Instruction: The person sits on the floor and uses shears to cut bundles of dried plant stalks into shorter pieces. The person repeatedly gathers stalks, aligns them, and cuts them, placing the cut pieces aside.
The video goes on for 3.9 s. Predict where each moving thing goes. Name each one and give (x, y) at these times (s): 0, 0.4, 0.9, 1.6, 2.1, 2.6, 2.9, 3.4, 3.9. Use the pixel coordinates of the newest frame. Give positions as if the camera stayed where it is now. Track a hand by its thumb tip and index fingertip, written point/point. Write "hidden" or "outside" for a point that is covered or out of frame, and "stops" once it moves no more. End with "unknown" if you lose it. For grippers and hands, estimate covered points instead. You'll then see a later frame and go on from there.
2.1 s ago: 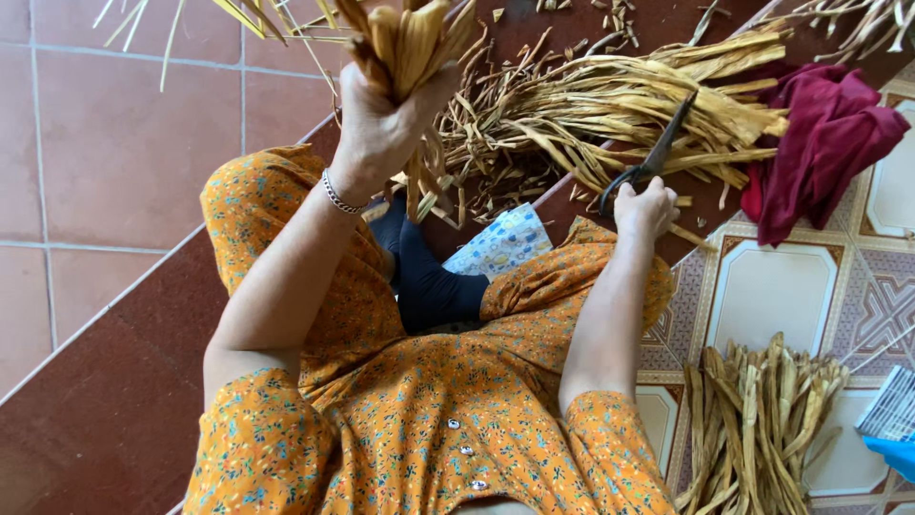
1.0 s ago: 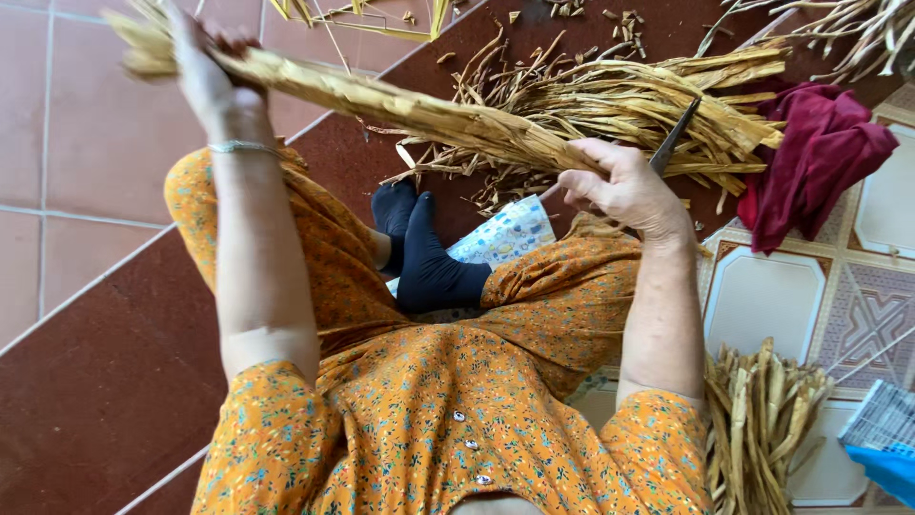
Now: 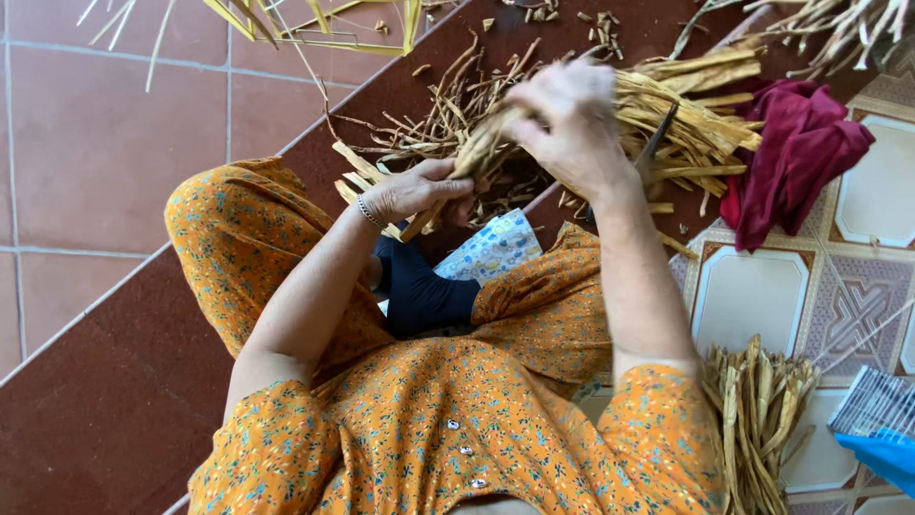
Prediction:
black-handled metal shears: (645, 162) (638, 171) (646, 174) (504, 223) (497, 208) (486, 202) (484, 207) (520, 182) (546, 186)
bundle of dried stalks: (465, 160) (424, 153) (408, 148) (406, 146) (408, 149) (409, 149) (405, 146) (411, 152) (400, 142)
left hand: (473, 186)/(486, 187) (447, 159)/(444, 153) (426, 141)/(431, 140) (414, 129)/(428, 138) (427, 145)/(425, 159) (429, 148)/(423, 161) (423, 140)/(423, 151) (428, 153)/(424, 166) (413, 139)/(412, 151)
right hand: (507, 120)/(516, 104) (609, 192)/(634, 183) (620, 207)/(651, 201) (503, 249)/(493, 213) (481, 241)/(500, 189) (470, 239)/(496, 185) (482, 244)/(488, 204) (527, 213)/(509, 176) (547, 221)/(518, 192)

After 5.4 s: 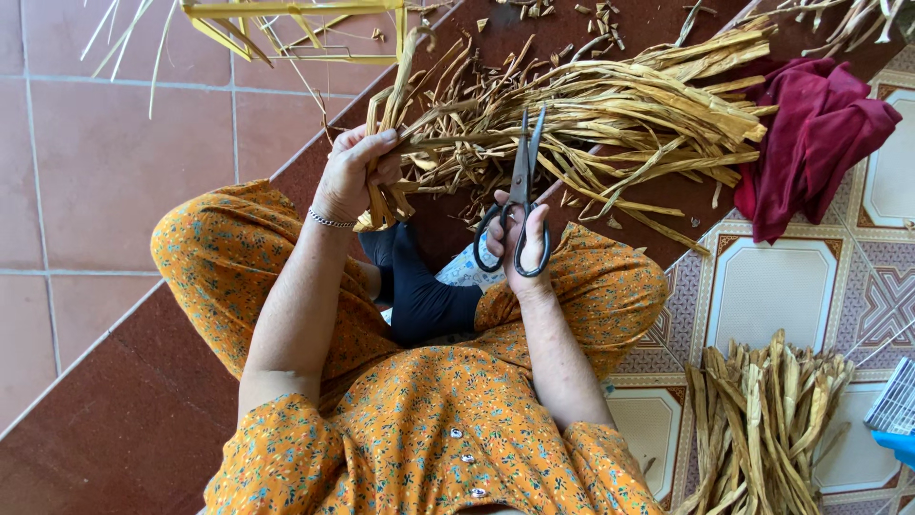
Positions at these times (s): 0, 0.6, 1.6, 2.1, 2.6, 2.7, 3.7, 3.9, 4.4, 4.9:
black-handled metal shears: (520, 193) (587, 190) (448, 214) (440, 196) (463, 199) (471, 208) (487, 149) (493, 138) (587, 176) (591, 168)
bundle of dried stalks: (382, 143) (381, 144) (350, 130) (352, 133) (352, 148) (350, 147) (370, 179) (372, 186) (394, 138) (444, 103)
left hand: (388, 132)/(386, 144) (398, 135)/(397, 146) (340, 119)/(354, 127) (336, 129)/(350, 138) (333, 143)/(348, 154) (330, 144)/(345, 152) (348, 178)/(363, 188) (351, 185)/(359, 200) (379, 149)/(388, 114) (453, 112)/(461, 97)
right hand: (550, 207)/(495, 196) (609, 191)/(561, 182) (468, 205)/(429, 224) (484, 206)/(419, 213) (488, 207)/(440, 213) (505, 225)/(447, 221) (533, 167)/(460, 165) (534, 144)/(467, 149) (567, 176)/(587, 179) (526, 195)/(557, 181)

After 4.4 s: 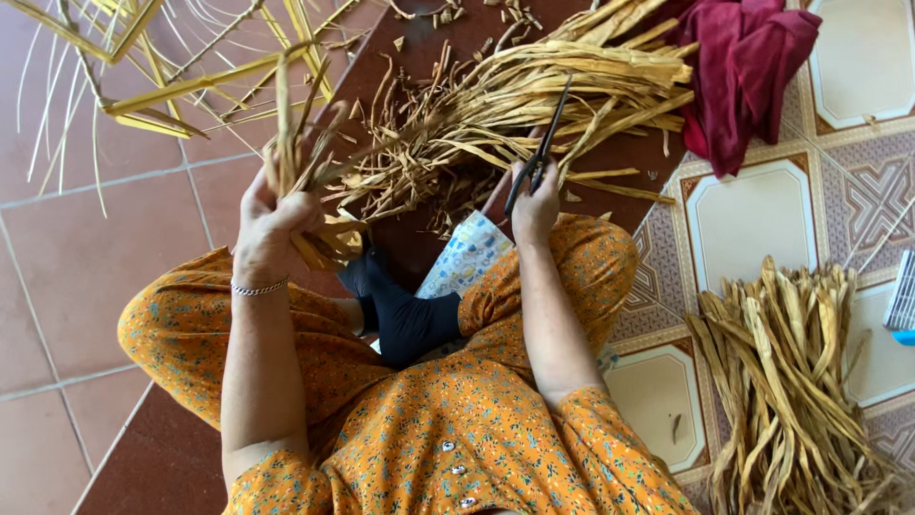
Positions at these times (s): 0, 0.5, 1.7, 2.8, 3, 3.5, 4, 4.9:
black-handled metal shears: (539, 159) (541, 150) (560, 156) (547, 164) (544, 152) (711, 189) (673, 192) (667, 221)
bundle of dried stalks: (296, 186) (326, 144) (814, 403) (793, 383) (793, 383) (793, 383) (793, 383) hidden
bundle of dried stalks: hidden hidden hidden hidden hidden (519, 174) (471, 137) (575, 171)
left hand: (307, 194)/(308, 158) (367, 140)/(371, 124) (424, 207)/(419, 158) (462, 180)/(481, 134) (475, 173)/(500, 124) (494, 180)/(492, 179) (436, 157)/(432, 173) (448, 202)/(436, 171)
right hand: (517, 165)/(539, 162) (483, 194)/(511, 172) (871, 417)/(855, 412) (516, 197)/(552, 174) (525, 200)/(549, 172) (691, 218)/(712, 210) (645, 219)/(671, 211) (644, 113)/(604, 121)

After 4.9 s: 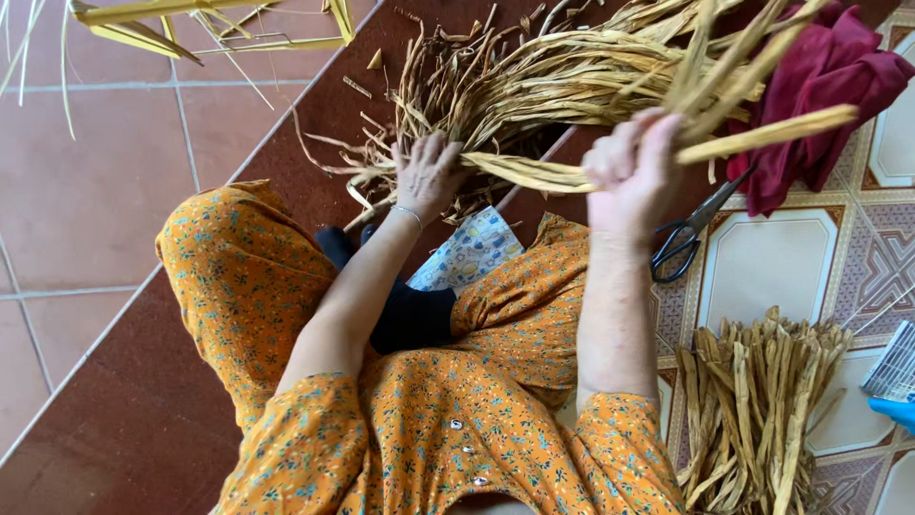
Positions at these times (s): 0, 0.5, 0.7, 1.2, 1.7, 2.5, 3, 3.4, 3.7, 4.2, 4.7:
bundle of dried stalks: (608, 172) (715, 204) (761, 219) (418, 143) (421, 151) (448, 180) (442, 183) (444, 211) (443, 223) (326, 150) (178, 173)
left hand: (462, 175)/(456, 139) (430, 171)/(433, 147) (441, 168)/(441, 130) (416, 112)/(428, 53) (432, 141)/(450, 131) (461, 202)/(475, 180) (457, 195)/(470, 164) (459, 227)/(463, 229) (468, 232)/(468, 244) (359, 110)/(365, 123) (112, 63)/(145, 74)

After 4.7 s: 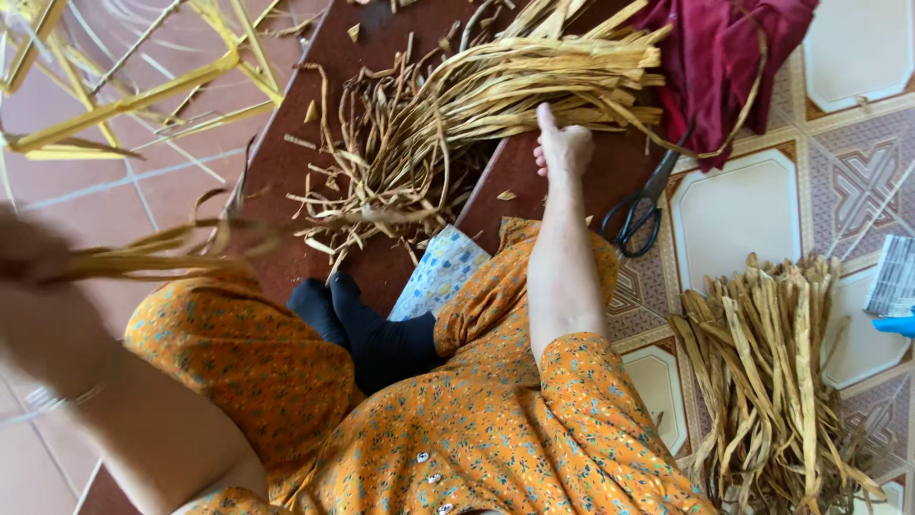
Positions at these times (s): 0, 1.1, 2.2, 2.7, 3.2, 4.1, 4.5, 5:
bundle of dried stalks: (93, 262) (232, 185) (318, 179) (351, 169) (253, 192) (199, 218) (252, 192) (188, 188)
left hand: outside/(36, 179) (253, 150)/(253, 129) (318, 145)/(341, 150) (363, 168)/(377, 166) (261, 175)/(279, 166) (216, 208)/(220, 186) (265, 167)/(279, 156) (145, 142)/(159, 126)
right hand: (540, 105)/(540, 141) (522, 148)/(526, 150) (402, 199)/(393, 192) (392, 164)/(397, 158) (384, 218)/(381, 182) (375, 198)/(376, 191) (429, 117)/(427, 121) (455, 155)/(463, 115)

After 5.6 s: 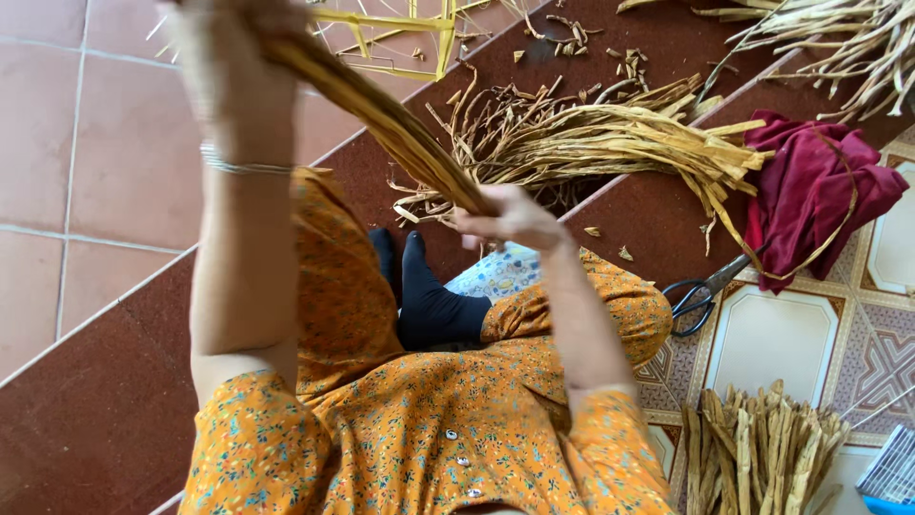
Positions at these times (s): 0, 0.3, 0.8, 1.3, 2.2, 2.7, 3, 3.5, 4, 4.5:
black-handled metal shears: (711, 286) (711, 286) (711, 286) (711, 286) (706, 293) (704, 308) (693, 291) (483, 244) (496, 243) (508, 251)
bundle of dried stalks: (379, 114) (397, 125) (528, 194) (480, 217) (463, 173) (440, 161) (428, 152) (421, 159) (430, 165) (424, 158)
left hand: outside/(244, 4) (190, 30)/(220, 46) (337, 110)/(301, 122) (536, 214)/(537, 151) (470, 167)/(483, 169) (454, 160)/(454, 155) (439, 146)/(436, 153) (443, 157)/(440, 156) (451, 160)/(453, 165) (426, 153)/(429, 146)
right hand: (463, 230)/(457, 221) (568, 217)/(563, 199) (571, 206)/(577, 202) (520, 217)/(520, 222) (665, 310)/(696, 316) (692, 300)/(708, 304) (665, 313)/(663, 284) (493, 277)/(482, 236) (494, 266)/(483, 247) (512, 281)/(493, 239)

